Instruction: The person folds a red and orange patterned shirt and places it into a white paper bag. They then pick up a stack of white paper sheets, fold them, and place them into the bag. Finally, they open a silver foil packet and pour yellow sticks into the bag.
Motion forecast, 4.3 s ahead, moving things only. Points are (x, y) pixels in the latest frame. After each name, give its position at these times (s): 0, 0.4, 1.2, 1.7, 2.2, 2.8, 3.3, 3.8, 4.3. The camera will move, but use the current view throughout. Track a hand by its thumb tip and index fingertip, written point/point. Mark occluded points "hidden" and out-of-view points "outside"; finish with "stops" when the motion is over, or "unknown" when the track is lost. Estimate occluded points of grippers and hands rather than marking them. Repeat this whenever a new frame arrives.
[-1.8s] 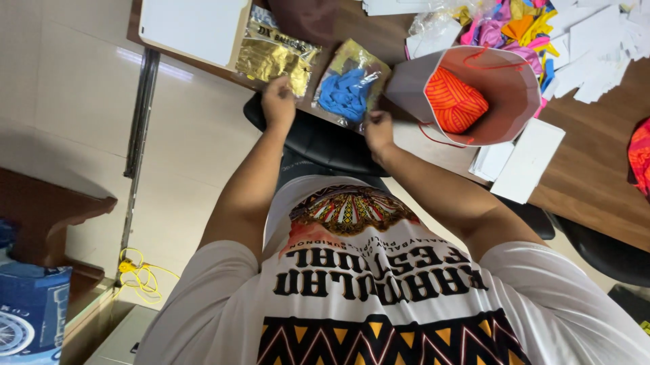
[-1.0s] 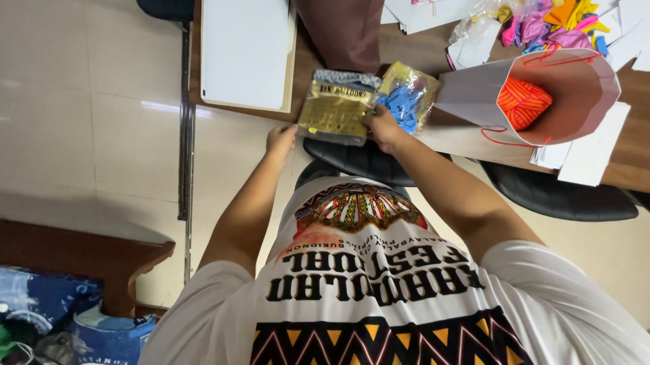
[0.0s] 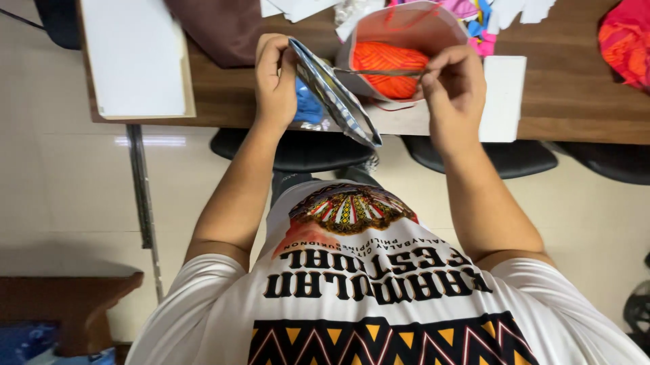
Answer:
gold and silver foil balloon packet: (333, 93) (372, 127) (454, 120) (447, 96) (462, 98) (430, 94) (431, 95) (428, 101) (421, 91)
white paper bag with red handles: (398, 53) (398, 53) (398, 53) (398, 53) (398, 53) (337, 74) (316, 90) (312, 90) (330, 79)
left hand: (293, 49)/(296, 50) (345, 78)/(348, 78) (466, 125)/(448, 127) (413, 94)/(404, 97) (419, 108)/(416, 91) (279, 82)/(282, 66) (264, 99)/(270, 85) (259, 104)/(244, 87) (431, 100)/(400, 71)
right hand: (425, 86)/(429, 82) (385, 135)/(375, 100) (467, 118)/(468, 103) (478, 87)/(480, 74) (483, 87)/(481, 75) (451, 82)/(451, 73) (448, 85)/(450, 76) (447, 91)/(448, 80) (441, 85)/(442, 73)

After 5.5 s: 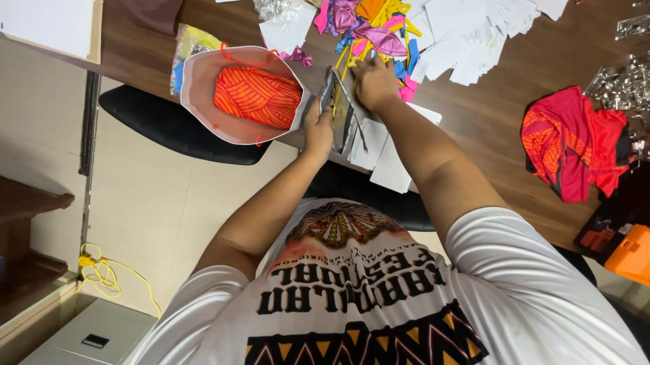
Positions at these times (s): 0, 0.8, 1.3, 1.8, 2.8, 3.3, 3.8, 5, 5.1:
gold and silver foil balloon packet: (340, 112) (345, 112) (358, 126) (350, 116) (360, 106) (364, 102) (350, 87) (376, 100) (374, 103)
round yellow balloon: hidden (402, 87) (352, 124) hidden hidden hidden hidden hidden hidden
long metallic pink balloon: (381, 39) (381, 39) (381, 39) (384, 32) (467, 7) (443, 44) stops
left hand: (329, 108)/(327, 88) (334, 108)/(338, 90) (346, 120)/(352, 100) (340, 114)/(342, 95) (349, 106)/(351, 88) (354, 99)/(354, 80) (340, 85)/(344, 70) (339, 101)/(347, 72) (340, 99)/(349, 74)
right hand: (358, 86)/(353, 71) (418, 88)/(418, 78) (373, 126)/(375, 115) (376, 73)/(374, 55) (419, 26)/outside (377, 19)/(378, 8) (389, 41)/(400, 33) (400, 100)/(418, 85) (390, 104)/(410, 85)

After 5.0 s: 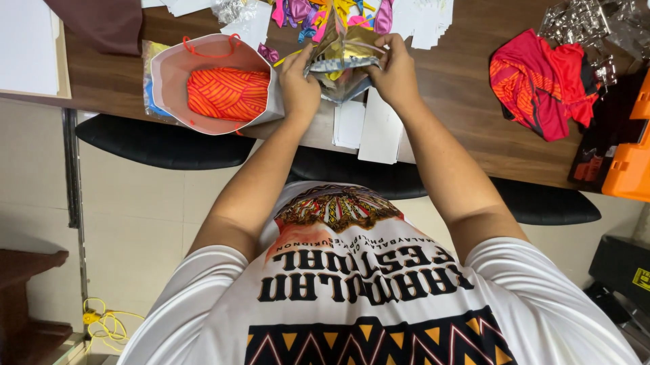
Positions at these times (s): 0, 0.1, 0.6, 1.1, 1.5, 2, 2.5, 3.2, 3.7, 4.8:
gold and silver foil balloon packet: (342, 69) (341, 72) (340, 79) (332, 69) (329, 72) (333, 74) (340, 79) (337, 86) (346, 92) (337, 81)
thin yellow balloon: hidden hidden hidden hidden hidden hidden (363, 21) (344, 81) hidden hidden
left hand: (307, 77)/(309, 45) (308, 75)/(311, 47) (319, 75)/(315, 61) (314, 75)/(308, 56) (313, 72)/(303, 50) (314, 72)/(309, 53) (319, 73)/(317, 60) (313, 79)/(319, 70) (330, 87)/(331, 79) (315, 79)/(314, 67)
right hand: (366, 65)/(380, 45) (356, 69)/(372, 46) (368, 67)/(369, 62) (354, 35)/(349, 26) (347, 10)/outside (340, 4)/outside (368, 27)/(370, 21) (355, 66)/(353, 61) (300, 18)/(289, 0) (312, 4)/outside

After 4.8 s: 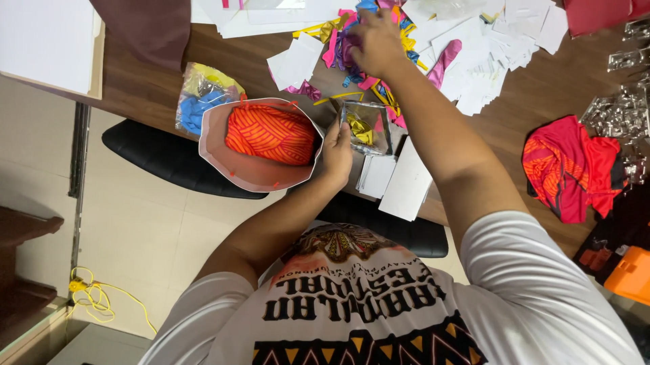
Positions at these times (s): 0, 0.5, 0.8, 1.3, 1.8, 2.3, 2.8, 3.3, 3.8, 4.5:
gold and silver foil balloon packet: (365, 129) (359, 124) (359, 124) (356, 131) (364, 162) (357, 159) (348, 163) (346, 164) (351, 153) (371, 156)
thin yellow balloon: (317, 27) (316, 28) (318, 29) (387, 135) (366, 184) hidden hidden hidden hidden hidden
long bent yellow balloon: (340, 96) (340, 96) (340, 96) (340, 96) (340, 96) (340, 96) (353, 90) (353, 99) (363, 118) (387, 168)
left hand: (345, 124)/(345, 110) (340, 122)/(342, 109) (339, 121)/(340, 109) (337, 120)/(341, 107) (346, 149)/(355, 142) (336, 150)/(341, 140) (328, 158)/(333, 149) (327, 159)/(332, 149) (332, 147)/(337, 138) (352, 147)/(360, 141)
right hand: (353, 52)/(349, 33) (347, 49)/(347, 37) (348, 32)/(347, 30) (390, 136)/(391, 133) (378, 188)/(373, 180) (403, 133)/(402, 126) (370, 112)/(360, 95) (369, 102)/(366, 92) (406, 122)/(410, 118) (410, 167)/(417, 163)

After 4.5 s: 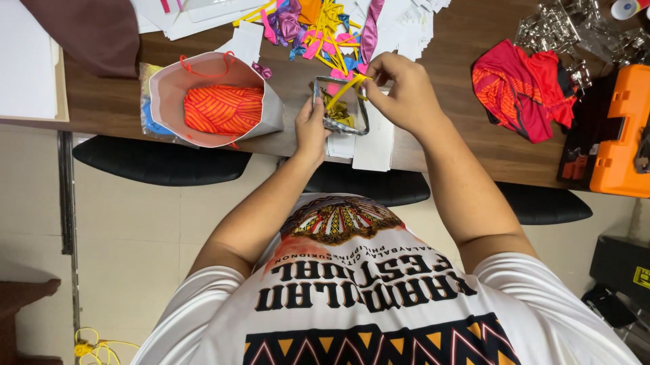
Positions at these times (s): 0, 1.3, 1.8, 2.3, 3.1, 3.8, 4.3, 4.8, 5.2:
gold and silver foil balloon packet: (340, 105) (332, 106) (312, 109) (312, 109) (323, 121) (323, 124) (316, 113) (315, 103) (318, 103)
long bent yellow balloon: (345, 88) (330, 110) hidden hidden hidden hidden hidden hidden hidden
thin yellow balloon: hidden hidden (337, 59) (336, 62) (375, 81) (331, 63) (324, 64) (314, 91) (314, 102)
left hand: (319, 99)/(326, 94) (310, 103)/(314, 94) (291, 107)/(295, 100) (289, 108)/(294, 102) (299, 114)/(306, 105) (299, 118)/(308, 108) (292, 107)/(301, 98) (291, 95)/(302, 89) (295, 93)/(304, 86)
right hand: (367, 83)/(373, 77) (343, 81)/(343, 66) (349, 66)/(351, 63) (341, 61)/(352, 59) (359, 44)/(366, 43) (339, 68)/(333, 58) (332, 59)/(332, 55) (313, 79)/(312, 72) (309, 82)/(309, 71)

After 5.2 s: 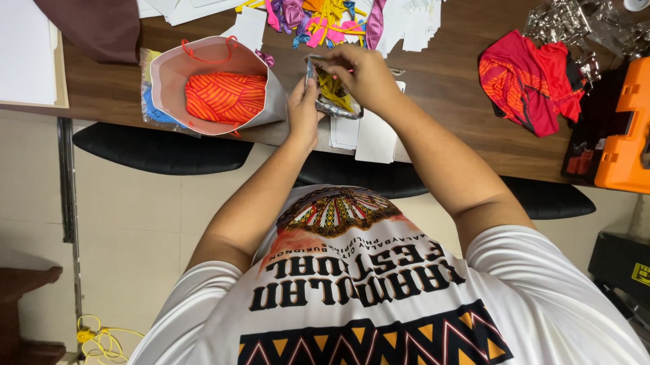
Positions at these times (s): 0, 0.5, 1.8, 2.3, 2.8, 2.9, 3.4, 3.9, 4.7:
gold and silver foil balloon packet: (333, 91) (327, 98) (328, 110) (329, 116) (329, 110) (328, 107) (324, 105) (317, 96) (315, 90)
thin yellow balloon: hidden hidden outside (378, 5) (363, 30) (359, 25) (352, 19) (356, 13) (354, 28)
left hand: (311, 80)/(320, 73) (303, 93)/(309, 83) (308, 103)/(312, 95) (308, 104)/(316, 96) (306, 100)/(314, 91) (306, 98)/(312, 88) (302, 94)/(308, 83) (292, 86)/(300, 76) (289, 81)/(296, 72)
right hand: (329, 68)/(329, 57) (381, 45)/(380, 43) outside (378, 22)/outside (362, 16)/(361, 7) (359, 25)/(358, 5) (353, 11)/outside (352, 19)/outside (355, 15)/outside

